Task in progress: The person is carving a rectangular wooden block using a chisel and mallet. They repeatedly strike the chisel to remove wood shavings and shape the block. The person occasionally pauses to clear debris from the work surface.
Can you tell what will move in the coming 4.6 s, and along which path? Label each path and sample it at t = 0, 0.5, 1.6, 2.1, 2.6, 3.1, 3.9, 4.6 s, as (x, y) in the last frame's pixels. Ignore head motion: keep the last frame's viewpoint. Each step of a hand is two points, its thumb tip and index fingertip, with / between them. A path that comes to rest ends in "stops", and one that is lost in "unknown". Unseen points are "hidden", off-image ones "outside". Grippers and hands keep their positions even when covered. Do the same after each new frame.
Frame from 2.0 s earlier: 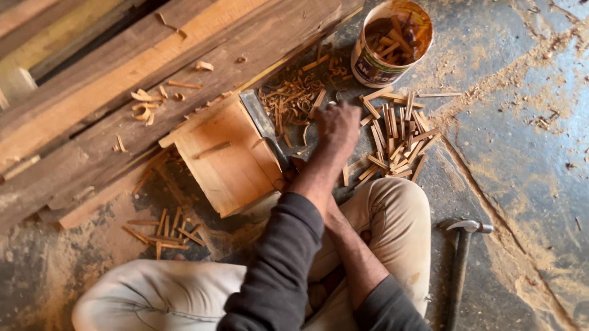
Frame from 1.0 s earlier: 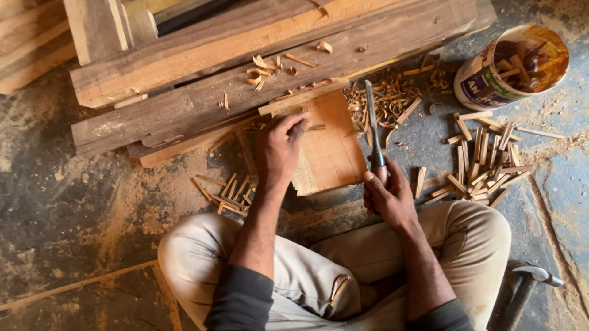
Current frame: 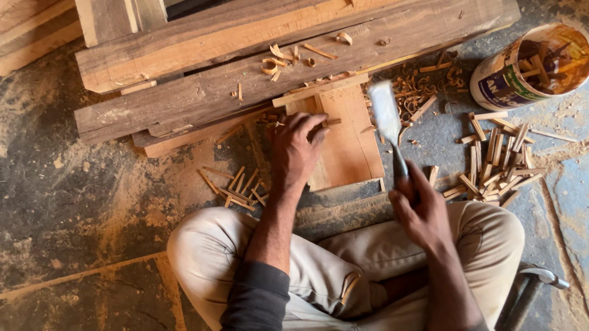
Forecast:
wide-bladed chisel with wooden handle: (397, 153) (362, 178) (361, 171) (350, 153) (374, 173) (369, 175) (357, 172) (350, 149)
small thin wooden peg: (319, 107) (318, 106) (333, 110) (325, 110) (333, 112) (333, 109) (331, 109) hidden
left hand: (330, 131)/(323, 118) (321, 136)/(321, 117) (336, 131)/(337, 136) (335, 140)/(335, 133) (342, 130)/(322, 114) (336, 128)/(331, 122) (341, 132)/(339, 135) (336, 130)/(334, 130)
right hand: (394, 191)/(409, 160) (368, 219)/(381, 189) (364, 208)/(373, 176) (353, 187)/(360, 158) (380, 212)/(394, 183) (381, 217)/(388, 184) (362, 208)/(365, 179) (353, 182)/(354, 158)

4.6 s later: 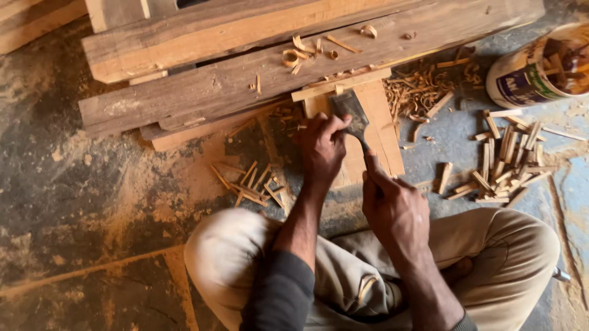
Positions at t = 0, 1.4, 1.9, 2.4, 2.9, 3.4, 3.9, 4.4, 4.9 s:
wide-bladed chisel with wooden handle: (364, 144) (399, 154) (401, 155) (399, 156) (381, 169) (378, 174) (372, 176) (363, 161) (369, 169)
left hand: (346, 125)/(345, 124) (344, 120)/(335, 119) (343, 120)/(333, 124) (341, 124)/(329, 105) (338, 128)/(334, 102) (338, 137)/(338, 104) (347, 131)/(346, 133) (344, 132)/(350, 130) (337, 133)/(341, 121)
right hand: (366, 177)/(367, 153) (407, 188)/(409, 164) (406, 188)/(411, 163) (404, 191)/(411, 167) (392, 209)/(402, 180) (389, 212)/(392, 184) (375, 214)/(384, 183) (364, 202)/(373, 165) (369, 204)/(377, 175)

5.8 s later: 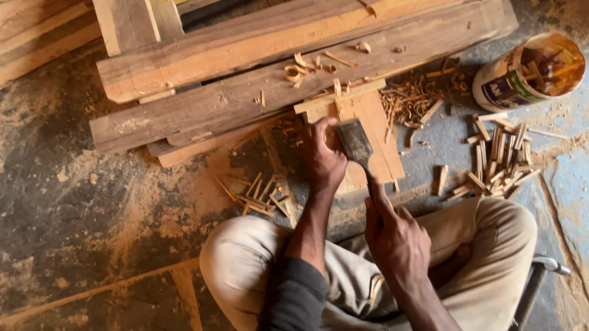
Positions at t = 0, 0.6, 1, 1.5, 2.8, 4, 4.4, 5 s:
wide-bladed chisel with wooden handle: (368, 172) (412, 164) (407, 164) (388, 176) (373, 171) (376, 180) (369, 171) (412, 161)
left hand: (341, 140)/(331, 121) (345, 131)/(338, 120) (334, 129)/(341, 123) (343, 134)/(343, 120) (333, 145)/(319, 124) (341, 144)/(326, 131) (344, 149)/(351, 138) (348, 131)/(337, 120)
right hand: (364, 198)/(372, 170) (418, 192)/(421, 167) (414, 193)/(415, 170) (400, 215)/(407, 186) (376, 206)/(384, 180) (380, 212)/(385, 181) (369, 203)/(376, 170) (417, 185)/(415, 166)

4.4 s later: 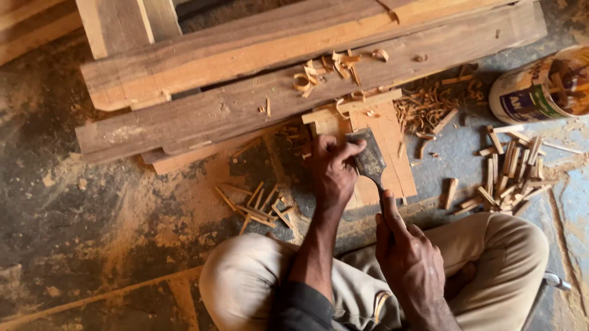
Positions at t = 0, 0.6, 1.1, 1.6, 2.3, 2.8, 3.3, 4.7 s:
wide-bladed chisel with wooden handle: (380, 188) (424, 174) (416, 174) (435, 197) (429, 189) (426, 187) (389, 193) (393, 198)
left hand: (352, 156)/(360, 147) (357, 140)/(347, 129) (345, 137)/(335, 141) (351, 140)/(340, 142) (353, 141)/(346, 123) (350, 141)/(341, 125) (344, 149)/(347, 125) (357, 146)/(326, 134)
right hand: (378, 221)/(387, 187) (428, 202)/(425, 178) (423, 198)/(416, 177) (451, 223)/(431, 206) (439, 229)/(432, 194) (433, 231)/(432, 195) (402, 239)/(411, 203) (405, 238)/(411, 209)

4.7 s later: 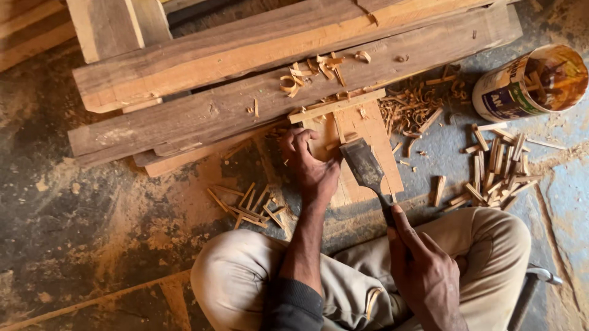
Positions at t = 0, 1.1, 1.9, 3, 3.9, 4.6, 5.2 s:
wide-bladed chisel with wooden handle: (380, 196) (358, 162) (413, 169) (381, 193) (361, 173) (395, 163) (410, 174)
left hand: (345, 146)/(315, 135) (344, 148)/(344, 145) (346, 139)/(338, 132) (327, 147)/(340, 128) (341, 145)/(347, 143) (347, 138)/(328, 120) (341, 134)/(331, 130)
right hand: (393, 235)/(397, 205) (361, 193)/(368, 164) (418, 200)/(418, 179) (396, 228)/(397, 196) (360, 204)/(376, 174) (398, 191)/(405, 169) (416, 206)/(418, 186)

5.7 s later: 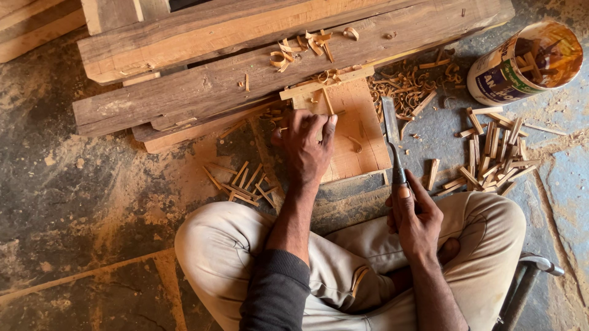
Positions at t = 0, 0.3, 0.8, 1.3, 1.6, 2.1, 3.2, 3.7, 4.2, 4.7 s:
wide-bladed chisel with wooden handle: (397, 161) (396, 161) (372, 171) (364, 166) (360, 165) (343, 138) (386, 153) (382, 160) (365, 166) (359, 163)
left hand: (335, 121)/(325, 123) (330, 120)/(322, 111) (332, 127)/(327, 103) (331, 135)/(332, 110) (324, 142)/(333, 118) (329, 128)/(332, 110) (337, 121)/(329, 112) (337, 128)/(332, 111) (331, 136)/(331, 114) (332, 132)/(336, 120)
right hand: (403, 190)/(407, 173) (402, 191)/(407, 173) (381, 206)/(389, 182) (371, 202)/(376, 177) (362, 199)/(370, 173) (345, 170)/(351, 143) (393, 185)/(404, 164) (393, 193)/(402, 170) (377, 205)/(380, 175) (364, 202)/(371, 173)

